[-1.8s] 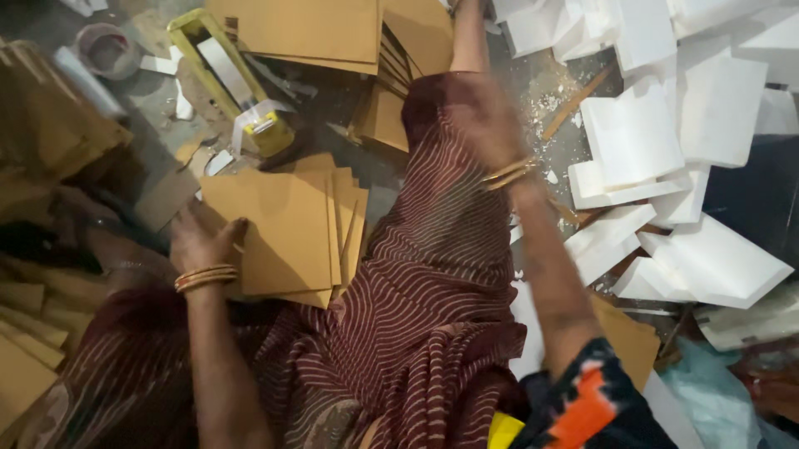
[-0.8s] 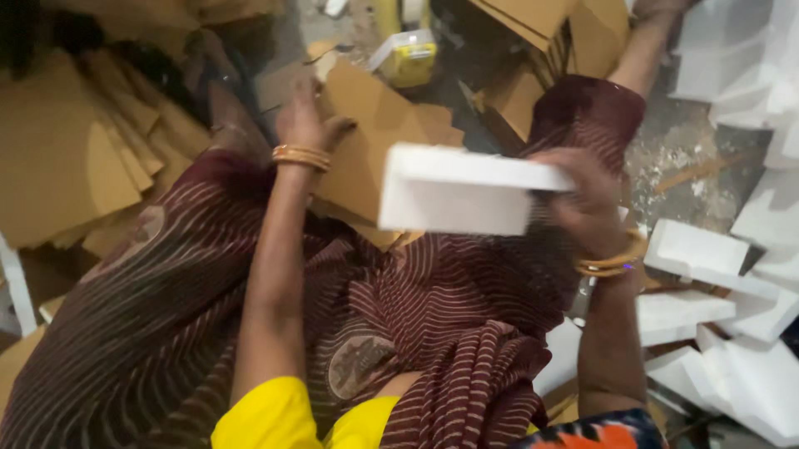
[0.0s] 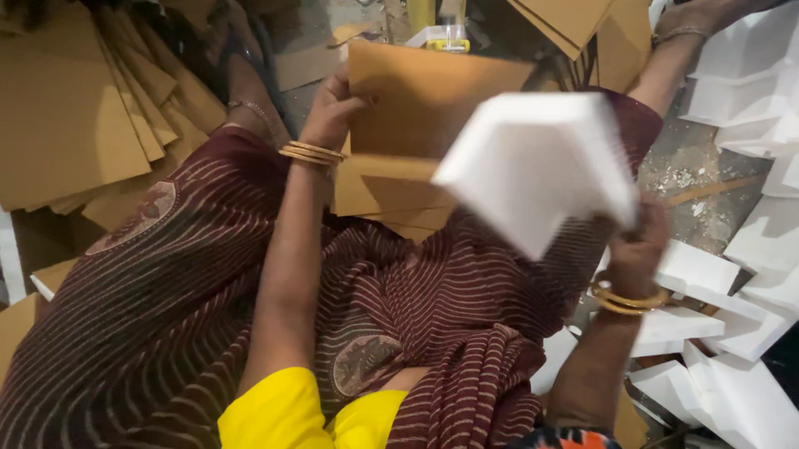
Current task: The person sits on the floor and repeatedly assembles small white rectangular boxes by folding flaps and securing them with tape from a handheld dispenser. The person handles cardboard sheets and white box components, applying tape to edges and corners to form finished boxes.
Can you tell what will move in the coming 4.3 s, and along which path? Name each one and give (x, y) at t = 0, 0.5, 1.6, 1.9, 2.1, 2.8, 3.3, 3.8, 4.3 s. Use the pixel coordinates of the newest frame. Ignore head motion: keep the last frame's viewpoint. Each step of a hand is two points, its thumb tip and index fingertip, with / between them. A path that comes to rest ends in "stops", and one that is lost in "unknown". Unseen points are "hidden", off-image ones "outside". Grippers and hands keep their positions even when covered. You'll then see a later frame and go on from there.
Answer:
white L-shaped foam piece: (537, 162) (592, 149) (458, 203) (469, 192) (476, 181) (415, 158) (409, 151) (411, 159) (435, 156)
brown cardboard sheet: (418, 112) (444, 152) (453, 136) hidden hidden hidden (408, 108) (414, 119) hidden
left hand: (373, 106)/(377, 72) (386, 132)/(394, 107) (442, 139)/(433, 108) (457, 183)/(464, 149) (456, 164)/(469, 141) (403, 146)/(397, 103) (317, 97)/(341, 92) (356, 82)/(366, 82) (431, 156)/(434, 86)
right hand: (602, 207)/(622, 186) (638, 211)/(668, 186) (523, 192)/(505, 161) (511, 177)/(507, 142) (520, 162)/(540, 124) (465, 161)/(467, 128) (455, 153)/(470, 123) (451, 160)/(483, 108) (457, 165)/(506, 96)

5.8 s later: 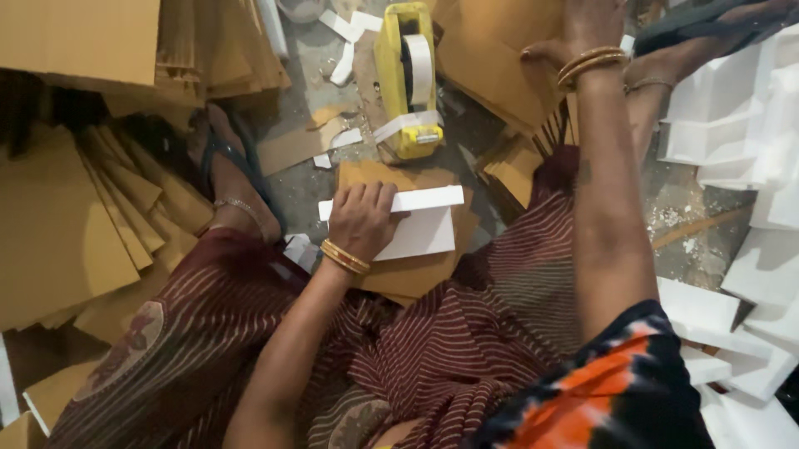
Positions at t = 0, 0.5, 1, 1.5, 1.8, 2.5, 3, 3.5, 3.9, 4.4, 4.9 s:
white L-shaped foam piece: (409, 221) (407, 223) (405, 204) (394, 201) (393, 203) (393, 198) (396, 201) (394, 196) stops
folded brown cardboard sheet: (502, 52) (518, 68) (389, 272) (404, 239) (408, 236) (402, 232) (415, 229) (413, 228) (406, 231) stops
left hand: (407, 215)/(391, 193) (407, 217)/(389, 190) (399, 208)/(387, 181) (382, 214)/(378, 173) (378, 213)/(384, 190) (379, 212)/(380, 190) (381, 208)/(381, 191) (381, 207)/(382, 188) (382, 208)/(380, 186) (387, 207)/(384, 188) (394, 207)/(384, 188)
right hand: (527, 50)/outside (564, 93)/(581, 63) (419, 249)/(419, 245) (417, 223)/(416, 205) (439, 222)/(481, 166) (422, 215)/(443, 166) (512, 194)/(510, 175) (486, 191)/(488, 169) (433, 209)/(417, 175) (450, 159)/(445, 145) (441, 174)/(438, 174)

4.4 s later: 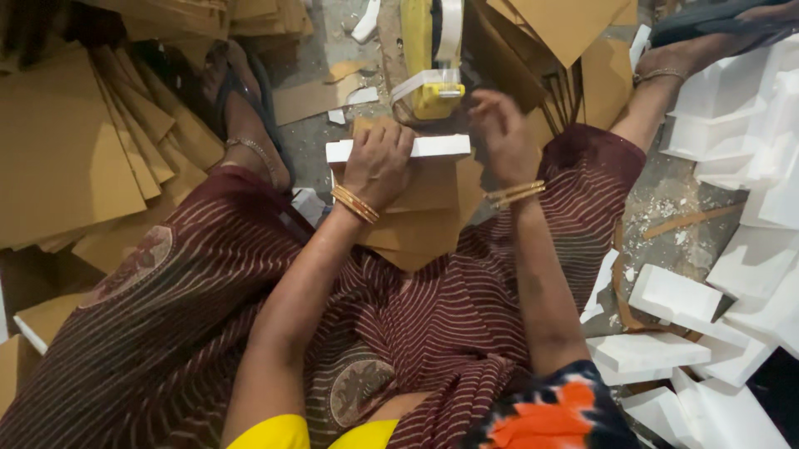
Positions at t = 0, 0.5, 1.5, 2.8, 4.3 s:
white L-shaped foam piece: (412, 148) (413, 144) (415, 146) (424, 156) (482, 147)
folded brown cardboard sheet: (422, 185) (420, 183) (421, 187) (425, 195) (478, 189)
left hand: (407, 156)/(406, 135) (413, 157)/(407, 136) (400, 151)/(406, 129) (410, 158)/(417, 145) (415, 152)/(421, 128)
right hand: (475, 112)/(471, 98) (464, 126)/(460, 128) (471, 122)/(461, 113) (478, 159)/(473, 138) (431, 172)/(426, 169)

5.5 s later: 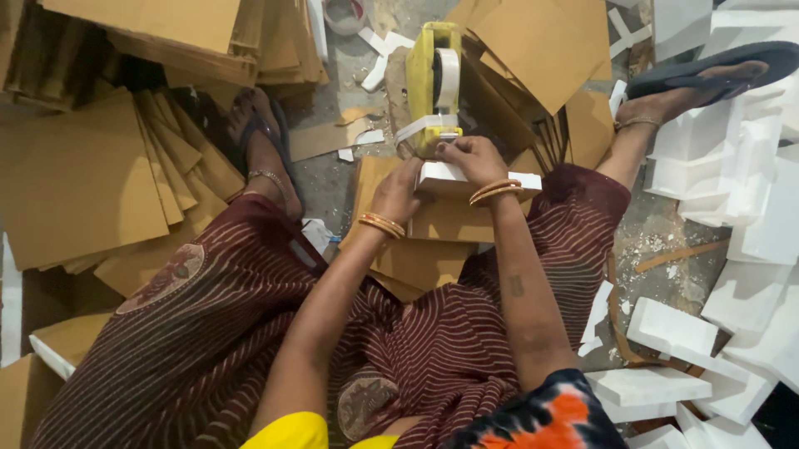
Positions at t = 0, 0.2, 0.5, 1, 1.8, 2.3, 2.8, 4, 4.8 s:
white L-shaped foam piece: (474, 181) (473, 181) (475, 187) (474, 192) (463, 155) (411, 177) (414, 168) (419, 178) (437, 191)
folded brown cardboard sheet: (462, 217) (463, 218) (467, 220) (463, 226) (466, 200) (418, 213) (418, 206) (419, 212) (437, 227)
left hand: (432, 194)/(424, 165) (425, 195)/(422, 165) (424, 192)/(420, 173) (423, 198)/(421, 177) (432, 186)/(431, 156) (404, 186)/(407, 155) (407, 175)/(411, 158) (409, 188)/(419, 164) (410, 192)/(426, 174)
right hand: (441, 146)/(442, 156) (443, 150)/(447, 158) (439, 164)/(443, 167) (463, 173)/(473, 164) (478, 229)/(482, 209) (454, 115)/(449, 118) (446, 196)/(443, 195) (445, 156)/(440, 163) (485, 215)/(478, 188)

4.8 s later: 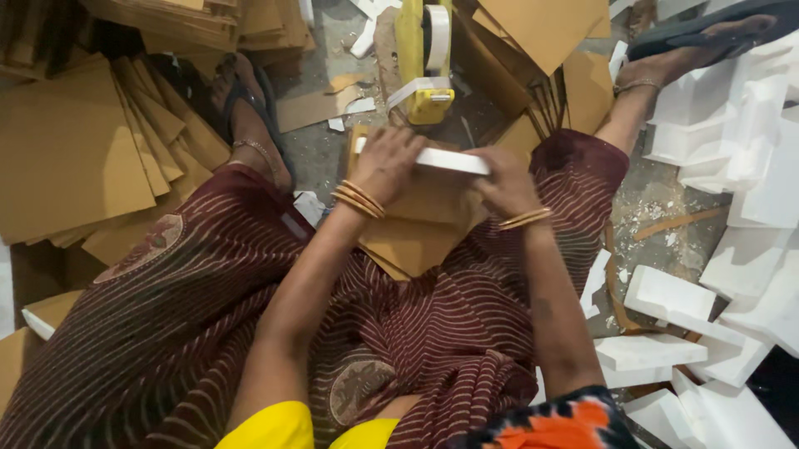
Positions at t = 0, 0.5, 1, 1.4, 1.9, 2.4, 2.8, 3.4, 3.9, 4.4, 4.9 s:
white L-shaped foam piece: (431, 157) (451, 155) (482, 145) (479, 146) (479, 150) (480, 152) (482, 146) (481, 142) (479, 143) (478, 144) (467, 140)
folded brown cardboard sheet: (431, 195) (447, 190) (469, 185) (473, 183) (474, 186) (476, 186) (477, 183) (482, 182) (483, 183) (482, 183) (461, 184)
left hand: (402, 159)/(419, 139) (395, 158)/(405, 123) (424, 145)/(425, 129) (428, 156)/(431, 126) (438, 144)/(435, 133) (434, 149)/(443, 132) (433, 137)/(431, 124) (435, 167)/(422, 131) (430, 171)/(403, 138) (427, 166)/(408, 137) (420, 158)/(409, 131)
right hand: (480, 182)/(473, 154) (461, 92)/(457, 90) (439, 167)/(436, 164) (431, 176)/(427, 167) (426, 182)/(419, 170) (430, 170)/(424, 164) (431, 169)/(424, 162) (430, 164)/(424, 164) (432, 170)/(424, 163) (433, 161)/(425, 161) (451, 162)/(462, 121)

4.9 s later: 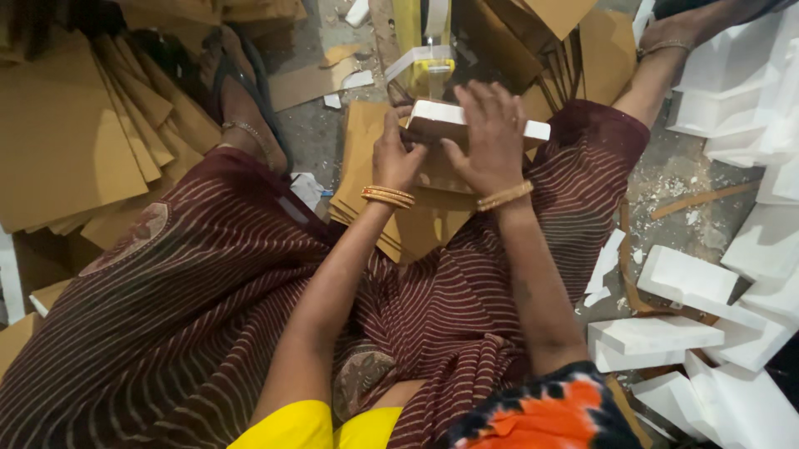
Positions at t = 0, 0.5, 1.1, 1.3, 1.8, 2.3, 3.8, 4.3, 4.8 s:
white L-shaped foam piece: (468, 120) (475, 127) (474, 124) (474, 124) (475, 129) (475, 140) (461, 146) (581, 115) hidden
folded brown cardboard sheet: (462, 166) (450, 168) (449, 167) (449, 166) (459, 169) (457, 177) (456, 188) (551, 133) hidden
left hand: (421, 140)/(409, 111) (407, 141)/(399, 126) (428, 136)/(415, 109) (421, 134)/(418, 110) (414, 143)/(419, 119) (411, 153)/(418, 122) (415, 155)/(414, 131) (411, 144)/(405, 132) (405, 142)/(402, 131)
right hand: (451, 142)/(462, 100) (457, 146)/(450, 108) (458, 145)/(451, 109) (454, 145)/(450, 111) (443, 105)/(445, 111) (436, 94)/(437, 115) (449, 154)/(455, 128) (581, 154)/(602, 135) (436, 172)/(430, 146)

